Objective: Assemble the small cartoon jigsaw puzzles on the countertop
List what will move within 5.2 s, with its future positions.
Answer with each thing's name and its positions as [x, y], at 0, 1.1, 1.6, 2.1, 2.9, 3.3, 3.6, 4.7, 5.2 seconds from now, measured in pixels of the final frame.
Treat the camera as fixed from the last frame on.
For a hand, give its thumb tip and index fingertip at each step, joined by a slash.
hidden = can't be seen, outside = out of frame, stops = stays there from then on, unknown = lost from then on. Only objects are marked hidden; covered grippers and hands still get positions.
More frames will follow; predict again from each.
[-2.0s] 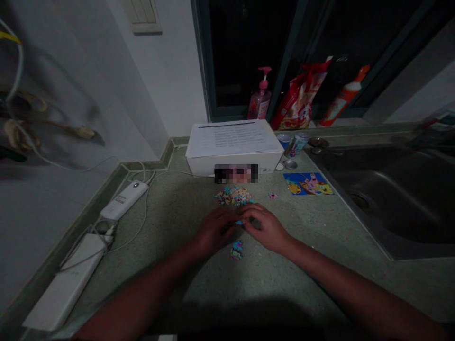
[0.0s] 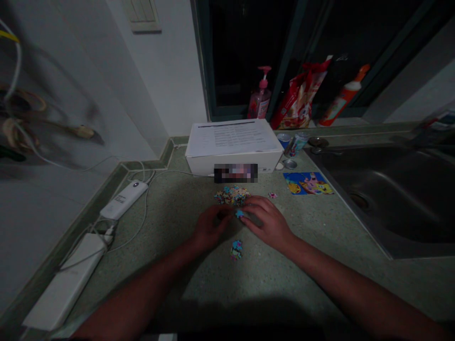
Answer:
light blue jigsaw piece: [240, 214] [236, 249] stops
turquoise jigsaw piece: hidden [251, 202] [251, 202] [251, 202] [253, 206] [240, 222] [238, 222] [237, 223] [243, 214]
left hand: [229, 217]/[231, 212] [226, 213]/[228, 209] [226, 213]/[228, 209] [226, 214]/[228, 209] [227, 215]/[229, 211] [236, 225]/[237, 221] [235, 224]/[236, 223] [235, 221]/[233, 221] [230, 216]/[231, 213]
right hand: [243, 218]/[239, 212] [240, 254]/[236, 247] [245, 226]/[242, 225] [256, 204]/[250, 198] [256, 206]/[255, 207] [242, 221]/[242, 223] [241, 222]/[240, 224] [241, 226]/[237, 220] [248, 215]/[245, 209]

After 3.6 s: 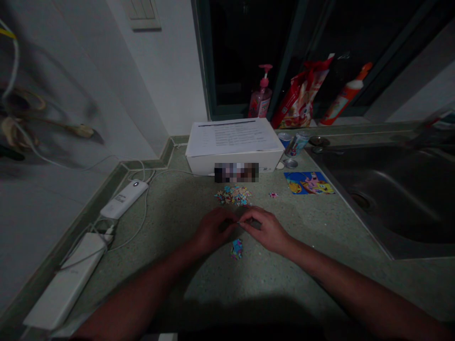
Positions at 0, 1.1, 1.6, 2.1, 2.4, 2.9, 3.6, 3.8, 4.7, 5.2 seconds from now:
turquoise jigsaw piece: [238, 222] [238, 223] [244, 214] [245, 211] [245, 211] [241, 226] [239, 241] stops
left hand: [235, 224]/[237, 223] [235, 221]/[233, 221] [230, 216]/[232, 212] stops
right hand: [241, 222]/[241, 224] [241, 226]/[238, 219] [249, 215]/[246, 208] [249, 214]/[247, 207] [250, 214]/[247, 207] [245, 226]/[241, 222] [245, 240]/[239, 238] [245, 233]/[240, 232] [252, 208]/[251, 205] [255, 202]/[251, 201]

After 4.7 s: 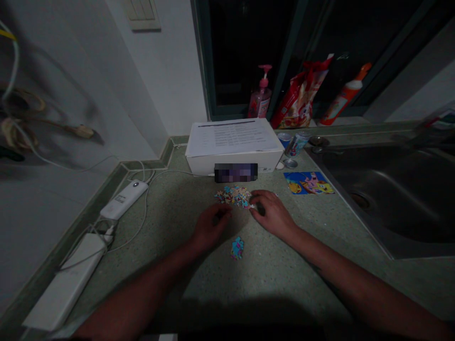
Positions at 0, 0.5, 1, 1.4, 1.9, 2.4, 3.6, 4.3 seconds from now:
pale multicolored jigsaw piece: [252, 207] [249, 199] [237, 218] [240, 218] [241, 217] [239, 215] [239, 218] [239, 220]
left hand: [228, 215]/[230, 211] [229, 215]/[231, 213] [232, 219]/[234, 219] [229, 217]/[232, 216] [225, 208]/[227, 207] [234, 218]/[236, 214] [231, 218]/[235, 216] [234, 220]/[236, 220]
right hand: [252, 208]/[251, 205] [255, 202]/[251, 201] [242, 220]/[238, 221] [243, 218]/[241, 220] [243, 217]/[238, 217] [243, 216]/[242, 215] [239, 220]/[239, 216] [240, 220]/[239, 219]

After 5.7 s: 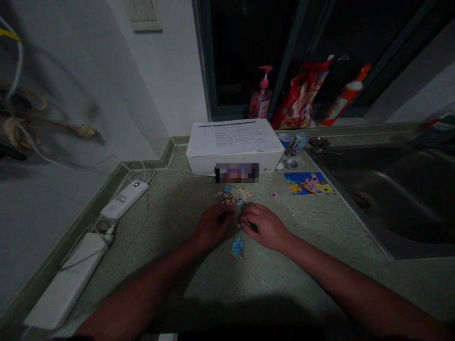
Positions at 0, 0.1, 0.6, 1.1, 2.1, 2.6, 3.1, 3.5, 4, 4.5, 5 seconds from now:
pale multicolored jigsaw piece: [240, 225] [240, 225] [241, 231] [237, 237] stops
blue patterned jigsaw piece: hidden hidden [244, 208] [244, 208] [246, 210] [239, 221] stops
left hand: [229, 216]/[234, 214] [229, 216]/[234, 214] [229, 216]/[233, 215] [229, 216]/[234, 215] [230, 216]/[235, 215] [234, 222]/[237, 218] stops
right hand: [242, 223]/[241, 225] [242, 226]/[241, 226] [245, 230]/[244, 231] [245, 219]/[244, 218] [249, 210]/[248, 209] [244, 221]/[242, 223] [242, 221]/[241, 220] [242, 217]/[241, 219] [243, 217]/[240, 216] stops

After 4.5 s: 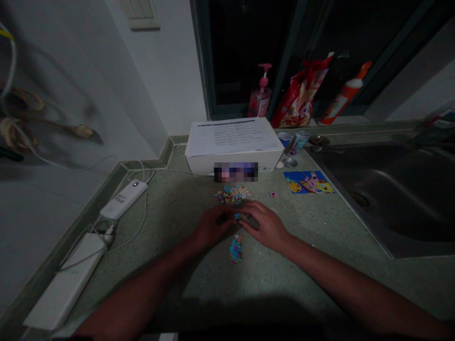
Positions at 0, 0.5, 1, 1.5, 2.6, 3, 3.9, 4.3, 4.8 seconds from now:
blue patterned jigsaw piece: [237, 217] [237, 217] [240, 215] [235, 237] stops
left hand: [234, 221]/[235, 214] [234, 221]/[235, 214] [230, 216]/[231, 207] [221, 208]/[226, 200] [215, 204]/[218, 194] [216, 203]/[220, 194] [216, 201]/[220, 193] [214, 201]/[218, 194] [215, 199]/[216, 191]
right hand: [241, 220]/[237, 214] [241, 220]/[237, 214] [244, 219]/[240, 213] [241, 240]/[236, 235] [244, 220]/[241, 222] [244, 217]/[241, 220] [243, 218]/[240, 220] [243, 217]/[241, 220] [243, 215]/[238, 214]

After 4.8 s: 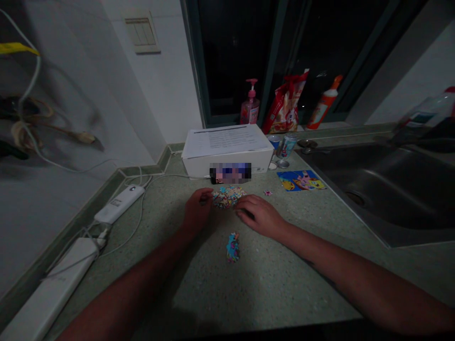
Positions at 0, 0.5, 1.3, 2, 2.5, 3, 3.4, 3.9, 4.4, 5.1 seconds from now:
bright blue jigsaw piece: [212, 198] [230, 210] [230, 215] [233, 239] stops
dark multicolored jigsaw piece: hidden hidden hidden hidden [221, 205] [221, 206] [232, 213] [232, 215] [232, 218] [237, 212]
left hand: [211, 199]/[212, 192] [225, 211]/[227, 201] [226, 213]/[226, 198] [216, 206]/[220, 200] [219, 207]/[222, 200] [217, 207]/[219, 204] [228, 216]/[231, 215] [228, 216]/[230, 212] [230, 218]/[231, 210] [223, 211]/[224, 206]
right hand: [239, 213]/[234, 212] [236, 214]/[231, 206] [234, 218]/[231, 214] [236, 244]/[234, 237] [237, 253]/[233, 242] [239, 223]/[236, 223] [238, 218]/[231, 211] [237, 219]/[231, 213] [238, 221]/[232, 216] [242, 213]/[239, 207]

